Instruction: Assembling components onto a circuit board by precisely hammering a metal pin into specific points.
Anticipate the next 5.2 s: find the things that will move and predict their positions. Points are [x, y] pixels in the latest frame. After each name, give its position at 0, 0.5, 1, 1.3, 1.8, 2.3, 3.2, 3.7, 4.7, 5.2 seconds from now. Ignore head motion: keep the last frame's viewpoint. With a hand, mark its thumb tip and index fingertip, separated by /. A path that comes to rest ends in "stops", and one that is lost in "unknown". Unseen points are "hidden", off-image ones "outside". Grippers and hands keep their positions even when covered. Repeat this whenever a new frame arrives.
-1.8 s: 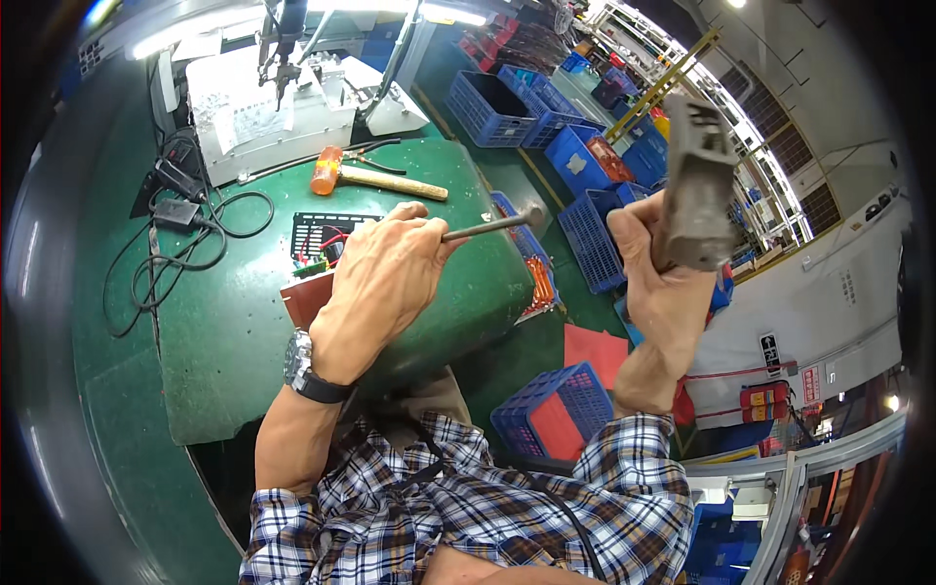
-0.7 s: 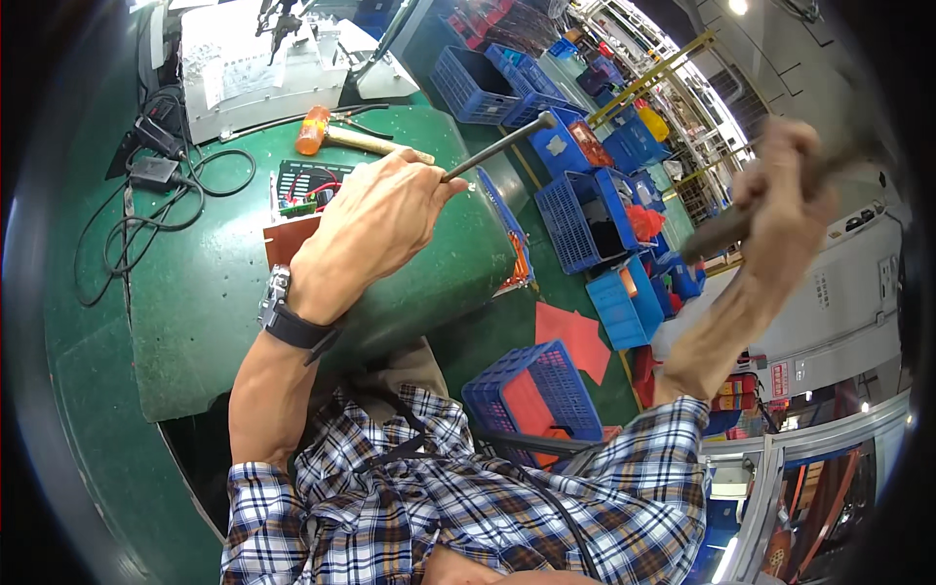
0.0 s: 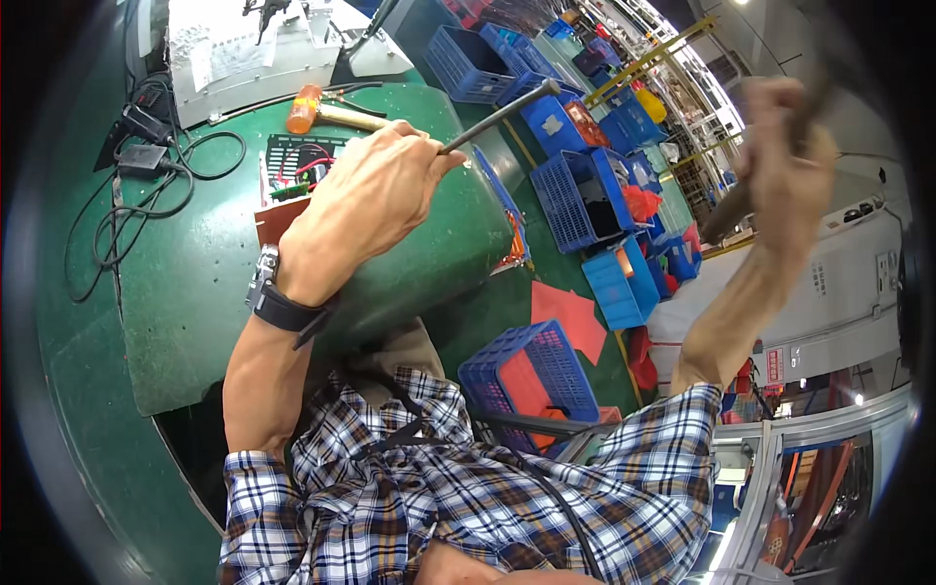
claw hammer with wooden handle: [797, 124] [655, 106] [678, 176] [698, 258] [688, 213] [510, 67] [659, 308] [637, 309] [800, 243] [677, 157]
long metal pin: [490, 121] [498, 107] [514, 183] [523, 225] [513, 207] [467, 151] [543, 237] [515, 226] [499, 138] [497, 107]
orange housing with circuit board and wires: [300, 202] [310, 186] [350, 196] [362, 219] [357, 225] [370, 211] [361, 189] [355, 178] [321, 174] [305, 161]
left hand: [476, 160]/[440, 169] [469, 151]/[430, 162] [422, 211]/[402, 171] [433, 240]/[408, 200] [430, 242]/[405, 207] [429, 219]/[402, 186] [429, 204]/[397, 169] [419, 196]/[394, 158] [457, 159]/[443, 153] [447, 137]/[433, 139]
right hand: [755, 103]/[747, 113] [591, 113]/[577, 118] [553, 163]/[547, 173] [567, 222]/[560, 219] [539, 184]/[541, 192] [469, 56]/[469, 88] [601, 262]/[582, 248] [564, 252]/[558, 242] [720, 172]/[710, 187] [697, 145]/[690, 153]

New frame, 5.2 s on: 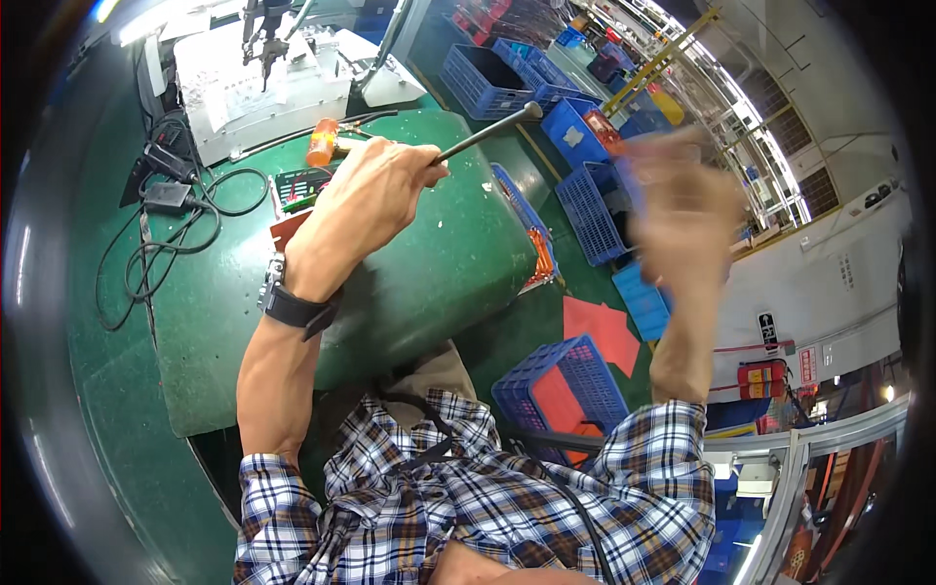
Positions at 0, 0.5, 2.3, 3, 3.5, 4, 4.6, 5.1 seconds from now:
claw hammer with wooden handle: [658, 161] [574, 83] [605, 162] [643, 268] [574, 126] [679, 221] [674, 298] [656, 288]
long metal pin: [480, 136] [461, 115] [480, 185] [504, 247] [480, 199] [527, 207] [533, 244] [518, 234]
orange housing with circuit board and wires: [307, 209] [300, 191] [347, 210] [360, 247] [365, 243] [358, 237] [374, 238] [373, 237]
left hand: [436, 172]/[424, 174] [426, 157]/[419, 161] [366, 220]/[372, 188] [394, 271]/[385, 260] [394, 268]/[388, 254] [379, 254]/[377, 245] [401, 243]/[374, 238] [400, 241]/[370, 241]
right hand: [676, 145]/[672, 154] [575, 127]/[588, 137] [508, 170]/[507, 179] [534, 245]/[531, 243] [486, 153]/[496, 168] [616, 186]/[600, 194] [591, 256]/[577, 247] [569, 244]/[554, 238]

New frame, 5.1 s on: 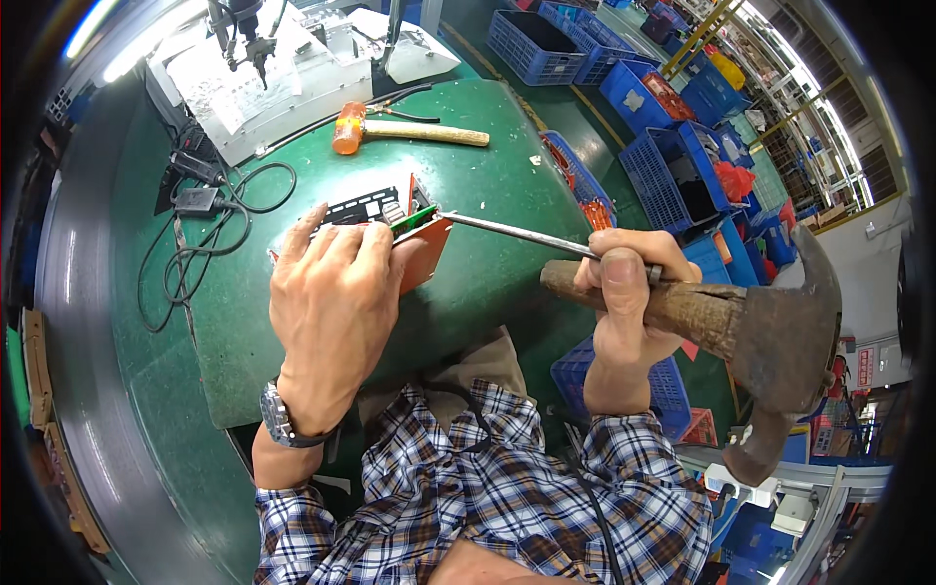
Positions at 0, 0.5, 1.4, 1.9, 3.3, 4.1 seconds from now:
claw hammer with wooden handle: [717, 319] [705, 381] [825, 281] [765, 182] hidden hidden
long metal pin: [544, 238] [545, 261] [528, 175] [523, 172] [510, 151] [533, 128]
orange housing with circuit board and wires: [380, 241] [379, 242] [345, 252] [334, 269] [330, 264] [346, 239]
left hand: [411, 244]/[378, 245] [441, 249]/[396, 222] [467, 215]/[477, 205] [493, 206]/[474, 207] [474, 213]/[468, 225] [460, 191]/[449, 200]
right hand: [607, 255]/[592, 240] [577, 286]/[575, 262] [727, 219]/[730, 218] [782, 206]/[780, 192] [835, 133]/[823, 141] [805, 110]/[787, 109]

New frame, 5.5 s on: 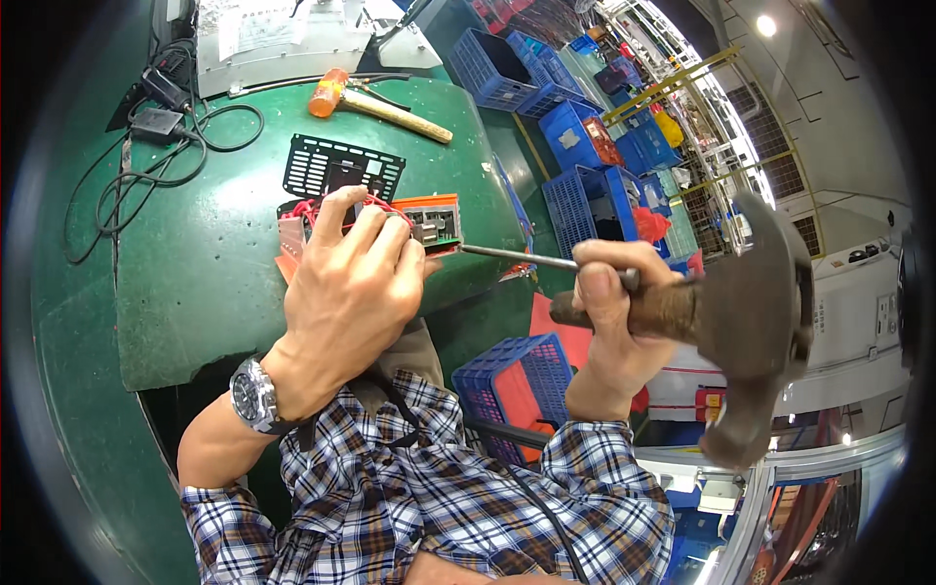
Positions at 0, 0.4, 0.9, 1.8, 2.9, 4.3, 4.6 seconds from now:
claw hammer with wooden handle: [699, 313] [673, 406] [629, 188] [649, 333] [647, 346] [651, 112] [593, 101]
long metal pin: [544, 260] [532, 311] [502, 223] [536, 256] [537, 244] [484, 99] [489, 83]
orange housing with circuit board and wires: [369, 234] [369, 256] [368, 257] [380, 192] [372, 194] [355, 168] [352, 162]
left hand: [420, 271]/[400, 251] [418, 299]/[399, 282] [421, 290]/[398, 276] [412, 215]/[379, 204] [449, 218]/[456, 164] [429, 125]/[428, 126] [438, 118]/[431, 118]
right hand: [577, 260]/[577, 255] [562, 334]/[574, 309] [521, 185]/[528, 190] [598, 289]/[583, 273] [575, 266]/[569, 257] [637, 136]/[641, 149] [643, 140]/[658, 142]

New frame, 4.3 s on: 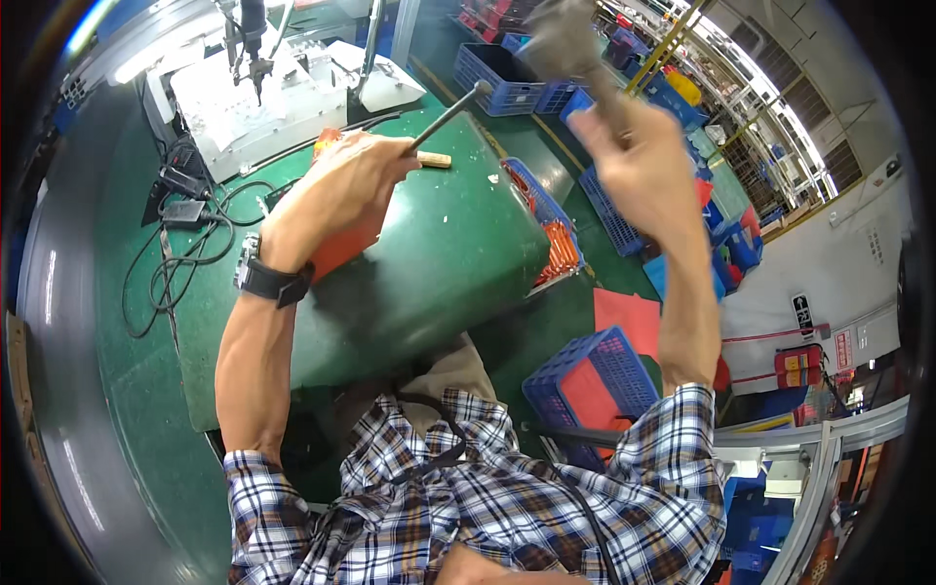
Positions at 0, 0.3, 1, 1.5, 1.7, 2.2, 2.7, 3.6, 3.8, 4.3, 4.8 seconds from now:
claw hammer with wooden handle: [592, 76] [523, 89] [696, 22] [800, 57] [512, 46] [547, 74] [622, 252] [478, 101] [672, 197] [656, 258] [631, 271]
long metal pin: [440, 121] [440, 105] [420, 92] [433, 84] [408, 72] [437, 139] [470, 237] [425, 187] [499, 180] [493, 240] [468, 223]
orange housing with circuit board and wires: [344, 216] [340, 212] [327, 207] [331, 199] [319, 198] [300, 224] [343, 239] [347, 237] [339, 237] [335, 245] [329, 237]
left hand: [398, 161]/[398, 161] [404, 152]/[399, 154] [392, 143]/[390, 142] [404, 136]/[402, 134] [387, 140]/[387, 138] [376, 171]/[377, 142] [371, 267]/[370, 243] [379, 265]/[368, 255] [361, 260]/[344, 253] [350, 263]/[335, 257] [343, 242]/[325, 240]
right hand: [585, 107]/[600, 118] [587, 109]/[607, 105] [631, 17]/[636, 35] [726, 5]/[713, 12] [552, 53]/[562, 75] [450, 108]/[455, 117] [527, 252]/[520, 236] [443, 117]/[461, 126] [605, 170]/[588, 167] [582, 235]/[566, 227] [540, 232]/[532, 226]

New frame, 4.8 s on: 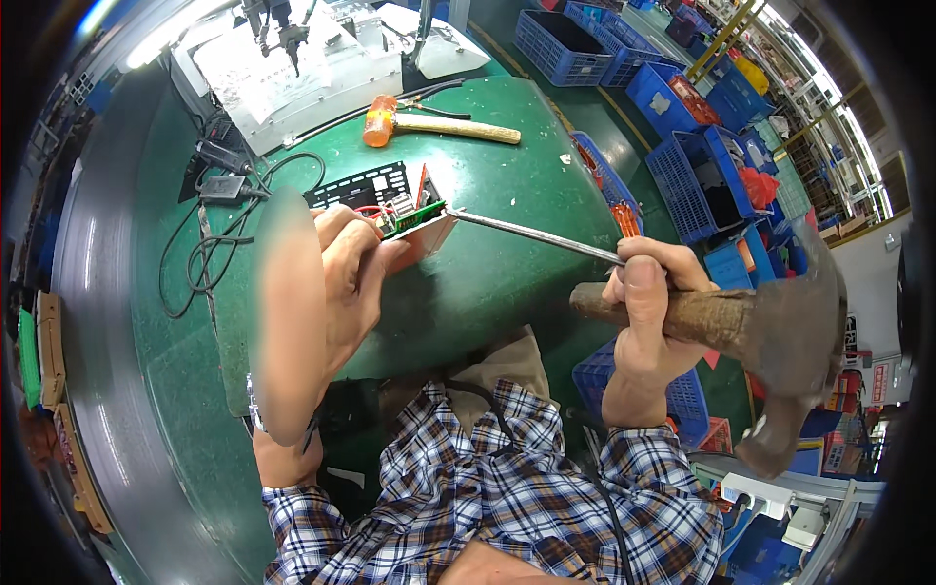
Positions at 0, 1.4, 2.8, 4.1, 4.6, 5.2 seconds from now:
claw hammer with wooden handle: [724, 322] hidden [694, 248] [414, 26] [744, 313] [716, 353]
long metal pin: [544, 237] [511, 129] [525, 228] [445, 147] [600, 270] [572, 260]
orange housing with circuit board and wires: [377, 238] [328, 232] [380, 226] [411, 235] [395, 249] [395, 243]
left hand: [393, 247]/[372, 245] [471, 177]/[469, 178] [400, 249]/[403, 220] [425, 255]/[416, 249] [421, 271]/[411, 263] [417, 253]/[407, 243]
right hand: [630, 260]/[618, 247] [856, 164]/[844, 162] [567, 222]/[567, 215] [409, 92]/[441, 92] [675, 274]/[653, 265] [637, 285]/[619, 267]

